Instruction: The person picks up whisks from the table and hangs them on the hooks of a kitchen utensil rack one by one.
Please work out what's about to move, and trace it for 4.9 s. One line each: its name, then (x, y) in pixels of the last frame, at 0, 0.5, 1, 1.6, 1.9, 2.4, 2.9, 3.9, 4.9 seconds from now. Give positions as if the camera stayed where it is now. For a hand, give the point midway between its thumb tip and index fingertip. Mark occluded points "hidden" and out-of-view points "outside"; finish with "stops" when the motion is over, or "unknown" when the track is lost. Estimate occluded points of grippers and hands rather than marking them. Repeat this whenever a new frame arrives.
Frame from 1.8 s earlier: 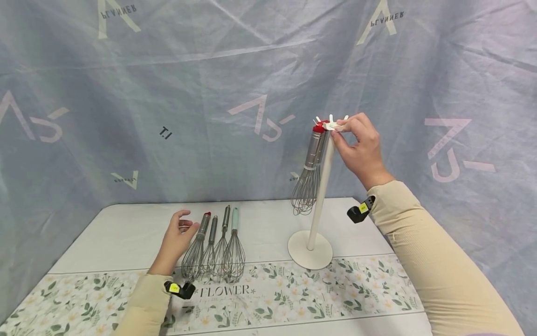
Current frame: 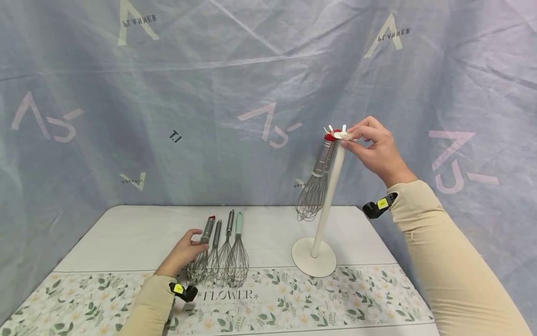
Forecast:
red-capped steel whisk: (203, 246) (200, 246) (199, 246) (197, 249) (195, 247) (194, 240) (197, 233) (213, 216) (245, 185)
left hand: (204, 238) (205, 238) (204, 239) (203, 239) (199, 239) (199, 230) (200, 221) (211, 197) (245, 164)
right hand: (347, 146) (339, 142) (331, 138) (342, 140) stops

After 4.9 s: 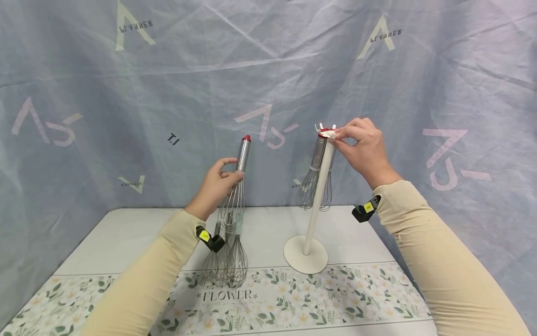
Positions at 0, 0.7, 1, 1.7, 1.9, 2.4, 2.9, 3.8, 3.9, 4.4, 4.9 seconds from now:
red-capped steel whisk: (237, 181) (261, 167) (268, 163) (275, 154) (276, 153) (278, 154) (282, 160) (296, 174) (299, 174) (307, 176) (310, 176)
left hand: (241, 165) (267, 153) (275, 152) (284, 148) (286, 147) (288, 149) (290, 153) (300, 169) (299, 174) (301, 188) (304, 191)

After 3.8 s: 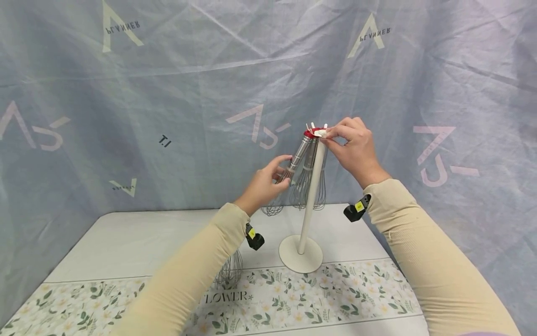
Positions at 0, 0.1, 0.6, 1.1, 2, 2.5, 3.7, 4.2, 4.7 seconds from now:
red-capped steel whisk: (288, 174) (291, 174) (299, 176) (302, 176) (303, 177) (303, 177) (304, 170) stops
left hand: (292, 169) (291, 174) (294, 188) (297, 190) (296, 195) (295, 196) (210, 218) (202, 228) (203, 238)

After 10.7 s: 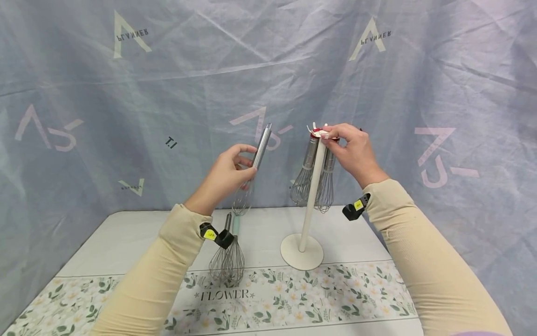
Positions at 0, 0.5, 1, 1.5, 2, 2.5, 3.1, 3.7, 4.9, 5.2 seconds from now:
small slim steel whisk: (254, 170) (267, 169) (274, 167) (280, 169) (289, 177) (296, 182) (308, 182) (310, 185) (304, 175) (304, 175)
left hand: (258, 160) (272, 159) (280, 160) (287, 163) (291, 169) (294, 176) (303, 195) (304, 199) (273, 210) (243, 218)

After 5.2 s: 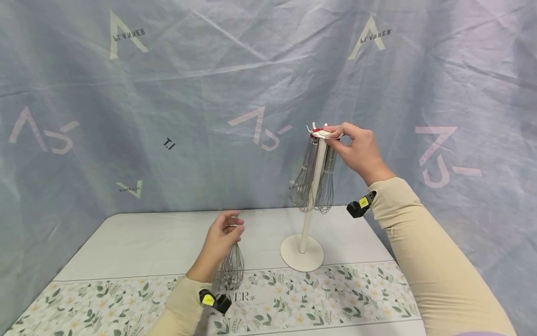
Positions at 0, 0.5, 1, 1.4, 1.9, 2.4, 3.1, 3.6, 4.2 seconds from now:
steel whisk with dark handle: (220, 266) (220, 266) (220, 266) (220, 266) (220, 266) (214, 243) (209, 244) (203, 240) (205, 229)
left hand: (242, 220) (210, 223) (199, 233) (202, 239) (214, 239) (224, 240) (219, 239) (215, 234) (221, 224)

